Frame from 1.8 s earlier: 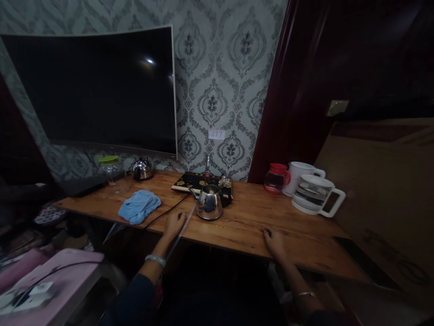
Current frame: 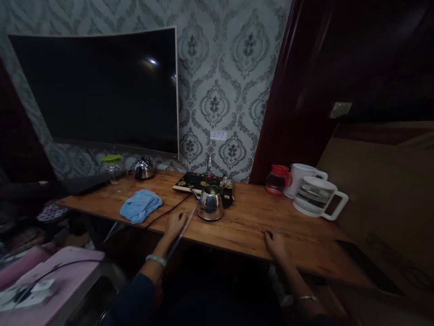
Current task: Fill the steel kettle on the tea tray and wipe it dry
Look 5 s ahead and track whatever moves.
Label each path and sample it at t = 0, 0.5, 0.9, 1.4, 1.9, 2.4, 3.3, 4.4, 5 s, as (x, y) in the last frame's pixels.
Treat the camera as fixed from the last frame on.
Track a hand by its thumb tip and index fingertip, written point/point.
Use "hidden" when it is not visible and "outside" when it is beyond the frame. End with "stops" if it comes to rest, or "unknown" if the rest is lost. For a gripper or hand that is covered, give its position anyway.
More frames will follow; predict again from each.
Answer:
left hand: (184, 214)/(187, 217) (185, 214)/(187, 217) (184, 214)/(187, 218) (185, 213)/(187, 217) (189, 202)/(188, 203) (195, 202)/(194, 199) (198, 204)/(198, 205) (197, 207)/(196, 210) (196, 208)/(197, 211)
right hand: (266, 232)/(261, 232) (266, 233)/(260, 232) (266, 232)/(261, 232) (267, 233)/(261, 232) (248, 218)/(246, 215) (234, 207)/(232, 201) (231, 204)/(228, 202) unknown

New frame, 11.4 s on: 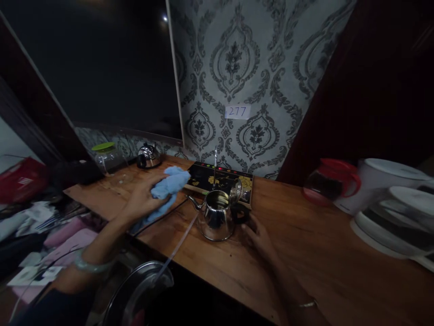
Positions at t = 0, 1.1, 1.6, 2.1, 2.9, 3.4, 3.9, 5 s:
light blue cloth: (163, 192) (207, 203) (202, 210) (208, 214) (207, 206) (196, 198) (197, 217) (142, 200)
left hand: (170, 195)/(170, 179) (216, 196)/(220, 184) (208, 212)/(215, 191) (212, 216)/(215, 203) (215, 194)/(223, 187) (201, 196)/(206, 178) (189, 221)/(201, 203) (187, 211)/(186, 196)
right hand: (242, 223)/(242, 211) (242, 224)/(241, 212) (241, 224)/(239, 212) (241, 224)/(239, 213) (240, 224)/(235, 217) stops

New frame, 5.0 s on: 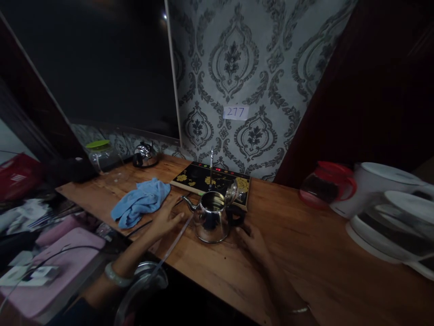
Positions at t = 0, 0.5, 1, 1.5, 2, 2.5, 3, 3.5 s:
left hand: (182, 212)/(182, 197) (182, 176)/(186, 165) (195, 169)/(201, 168) (200, 167)/(202, 169) (201, 167)/(202, 169) (202, 167)/(203, 169) (201, 164)/(203, 162) (183, 187)/(187, 182)

